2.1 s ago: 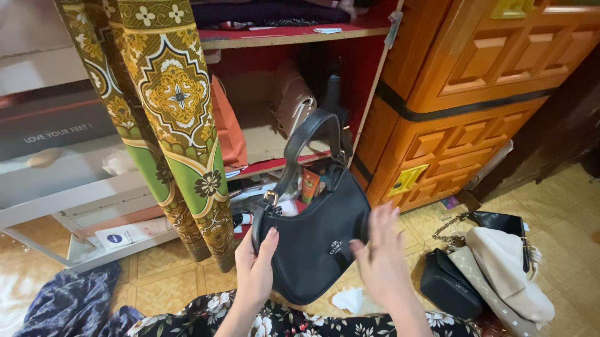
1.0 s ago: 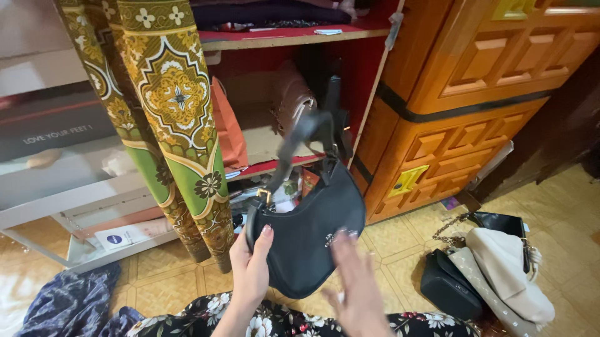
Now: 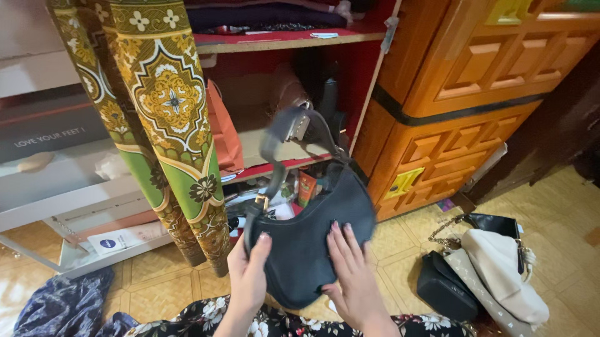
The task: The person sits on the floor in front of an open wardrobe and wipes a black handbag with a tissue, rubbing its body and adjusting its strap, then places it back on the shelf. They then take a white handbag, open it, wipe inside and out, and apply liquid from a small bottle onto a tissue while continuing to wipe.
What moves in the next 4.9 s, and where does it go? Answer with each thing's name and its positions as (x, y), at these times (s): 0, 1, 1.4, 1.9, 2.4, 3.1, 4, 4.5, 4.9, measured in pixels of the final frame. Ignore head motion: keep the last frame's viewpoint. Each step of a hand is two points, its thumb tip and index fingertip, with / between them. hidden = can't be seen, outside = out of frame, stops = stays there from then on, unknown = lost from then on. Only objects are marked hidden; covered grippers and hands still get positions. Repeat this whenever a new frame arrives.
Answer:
black leather shoulder handbag: (311, 245) (309, 246) (313, 250) (310, 257) (311, 258) (313, 253) (332, 218) (307, 212) (301, 213)
left hand: (267, 238)/(270, 237) (262, 238)/(264, 243) (265, 240)/(270, 241) (273, 244)/(276, 240) (274, 246)/(278, 242) (259, 235)/(263, 237) (297, 256)/(277, 235) (305, 243)/(278, 222) (303, 244)/(270, 219)
right hand: (319, 284)/(333, 237) (374, 251)/(419, 219) (361, 233)/(399, 206) (340, 240)/(364, 201) (341, 230)/(369, 195) (370, 225)/(370, 214) (394, 237)/(379, 229) (384, 239)/(405, 222) (315, 280)/(335, 229)

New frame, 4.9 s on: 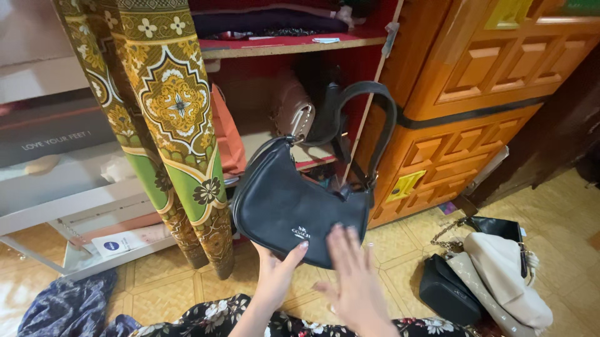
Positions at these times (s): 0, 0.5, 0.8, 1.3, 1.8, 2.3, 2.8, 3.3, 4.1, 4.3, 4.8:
black leather shoulder handbag: (302, 213) (301, 213) (303, 217) (303, 225) (301, 222) (302, 224) (306, 228) (312, 232) (324, 236) (316, 237) (309, 230)
left hand: (303, 244)/(271, 220) (302, 244)/(271, 221) (297, 240)/(272, 221) (294, 246)/(269, 219) (291, 246)/(269, 219) (291, 249)/(268, 222) (291, 250)/(267, 223) (298, 256)/(274, 223) (302, 257)/(282, 221) (298, 254)/(282, 223) (292, 247)/(276, 219)
right hand: (315, 280)/(335, 230) (318, 287)/(335, 236) (370, 255)/(418, 219) (360, 245)/(400, 207) (328, 246)/(365, 202) (313, 249)/(349, 199) (305, 253)/(334, 200) (304, 259)/(325, 199) (296, 271)/(312, 202) (310, 233)/(339, 180) (319, 238)/(355, 193)

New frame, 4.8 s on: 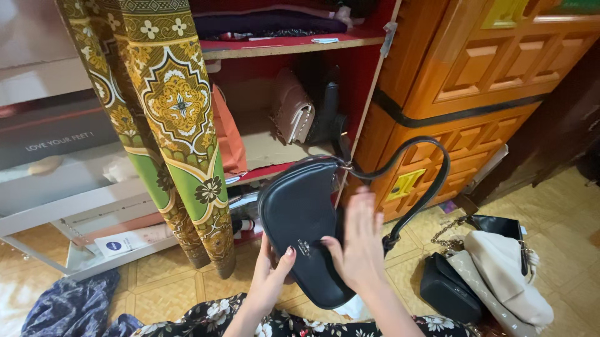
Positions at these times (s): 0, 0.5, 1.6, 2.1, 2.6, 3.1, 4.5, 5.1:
black leather shoulder handbag: (309, 232) (306, 227) (305, 222) (304, 221) (304, 220) (299, 221) (328, 224) (321, 224)
left hand: (293, 249)/(277, 221) (291, 246)/(272, 216) (291, 244)/(272, 215) (290, 243)/(273, 216) (289, 242)/(269, 215) (284, 240)/(267, 215) (318, 271)/(286, 209) (343, 284)/(332, 241)
right hand: (319, 240)/(355, 195) (320, 282)/(342, 228) (330, 295)/(347, 250) (313, 317)/(325, 269) (342, 314)/(385, 259) (361, 255)/(391, 216) (351, 237)/(366, 229) (339, 232)/(356, 222)

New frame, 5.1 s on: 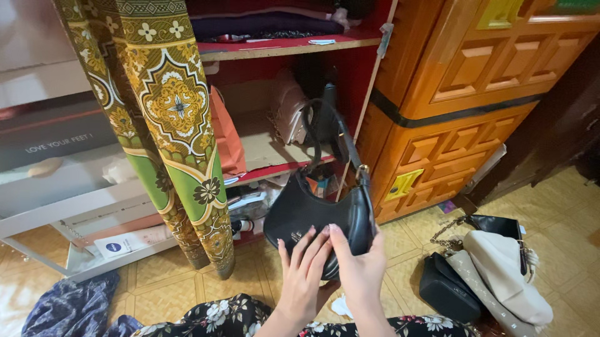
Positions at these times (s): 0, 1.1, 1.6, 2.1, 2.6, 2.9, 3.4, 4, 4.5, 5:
black leather shoulder handbag: (319, 223) (313, 224) (314, 223) (312, 225) (311, 223) (311, 221) (312, 223) (316, 223) (310, 223) (307, 229)
left hand: (340, 283)/(329, 240) (328, 271)/(305, 225) (328, 271)/(305, 228) (325, 275)/(303, 229) (324, 272)/(301, 227) (326, 272)/(303, 228) (322, 270)/(300, 223) (298, 237)/(295, 221) (287, 229)/(283, 215) (280, 234)/(279, 223)
right hand: (336, 231)/(353, 221) (337, 289)/(364, 237) (352, 285)/(385, 232) (353, 262)/(375, 209) (355, 243)/(363, 197) (322, 281)/(307, 226) (308, 256)/(323, 216) (286, 276)/(303, 222) (319, 265)/(361, 217) (388, 228)/(424, 209)

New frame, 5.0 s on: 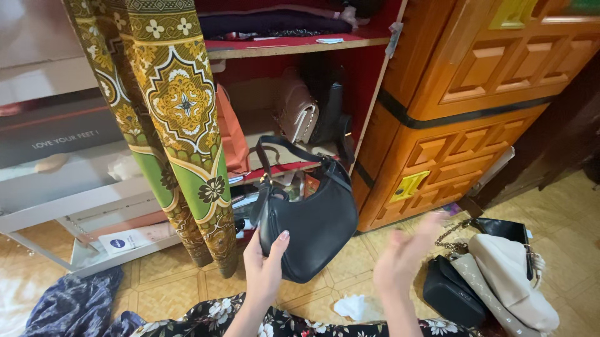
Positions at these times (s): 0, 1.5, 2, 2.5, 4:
black leather shoulder handbag: (311, 229) (323, 228) (318, 235) (316, 238) (319, 241)
left hand: (284, 234)/(283, 223) (288, 237)/(291, 232) (278, 239)/(282, 241) (269, 236)/(275, 232) (263, 239)/(270, 236)
right hand: (394, 230)/(431, 210) (281, 274)/(296, 215) (304, 270)/(316, 219) (361, 270)/(402, 226) (385, 227)/(394, 196)

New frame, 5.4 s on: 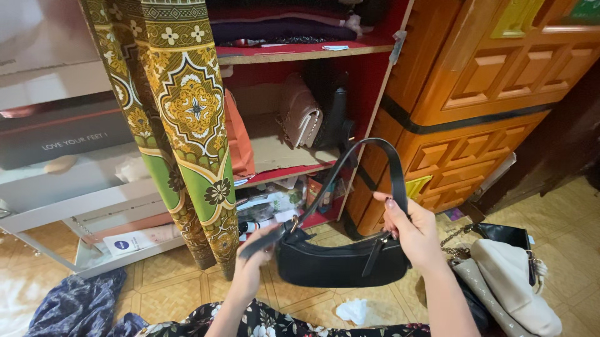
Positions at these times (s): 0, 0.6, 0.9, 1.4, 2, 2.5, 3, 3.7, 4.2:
black leather shoulder handbag: (339, 262) (329, 254) (348, 268) (330, 255) (317, 246) (315, 257) (315, 257) (315, 247) (315, 250)
left hand: (266, 255)/(274, 229) (380, 291)/(363, 233) (334, 259)/(309, 217) (340, 266)/(319, 227) (343, 255)/(338, 252) (281, 249)/(239, 251) (280, 245)/(218, 231) (278, 247)/(217, 250) (281, 249)/(220, 259)
right hand: (389, 202)/(376, 196) (391, 216)/(371, 209) (403, 223)/(382, 213) (403, 231)/(379, 220) (416, 235)/(388, 230) (423, 224)/(397, 222) (422, 216)/(399, 216) (342, 261)/(355, 257) (359, 249)/(372, 246)

